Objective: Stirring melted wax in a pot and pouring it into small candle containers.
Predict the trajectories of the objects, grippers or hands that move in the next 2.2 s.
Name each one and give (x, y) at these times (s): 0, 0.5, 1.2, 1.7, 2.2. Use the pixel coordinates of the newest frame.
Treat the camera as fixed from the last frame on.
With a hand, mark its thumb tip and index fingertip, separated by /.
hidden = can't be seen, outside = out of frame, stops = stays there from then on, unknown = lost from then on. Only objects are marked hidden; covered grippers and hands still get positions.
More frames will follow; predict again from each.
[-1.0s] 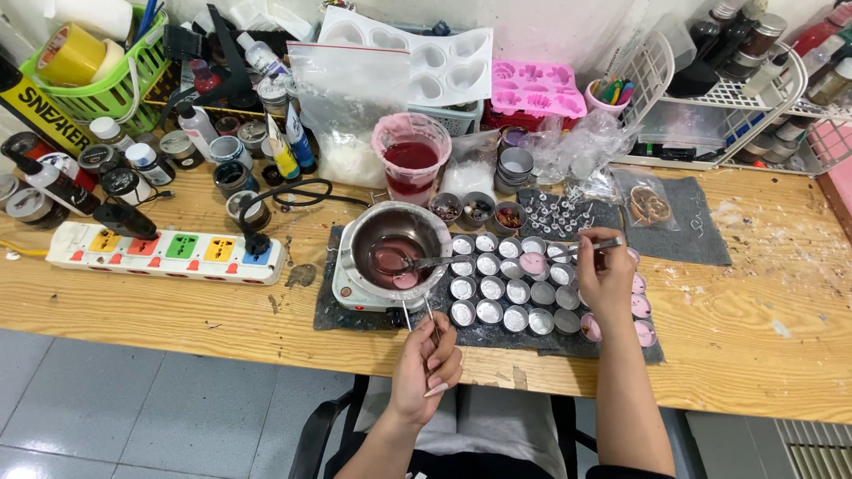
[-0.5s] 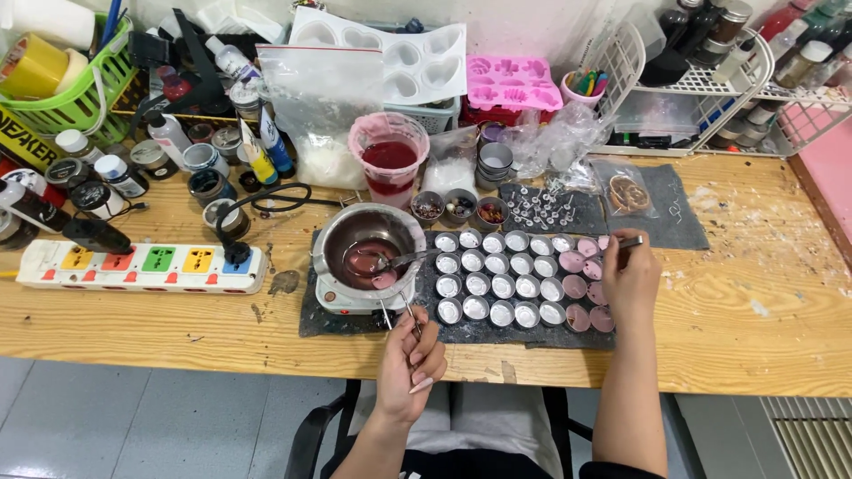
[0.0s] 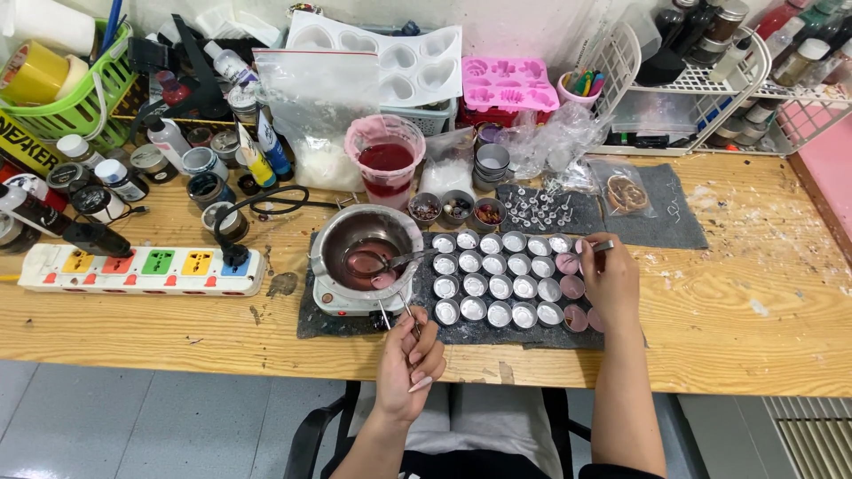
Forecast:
metal spoon: (401, 259) (401, 259) (383, 271) (389, 255) (381, 244)
metal tweezers: (594, 249) (549, 288) (518, 310) hidden hidden
right hand: (583, 243)/(590, 242) (526, 275)/(536, 268) (408, 271)/(401, 253) (421, 251)/(415, 246) (431, 247)/(420, 242)

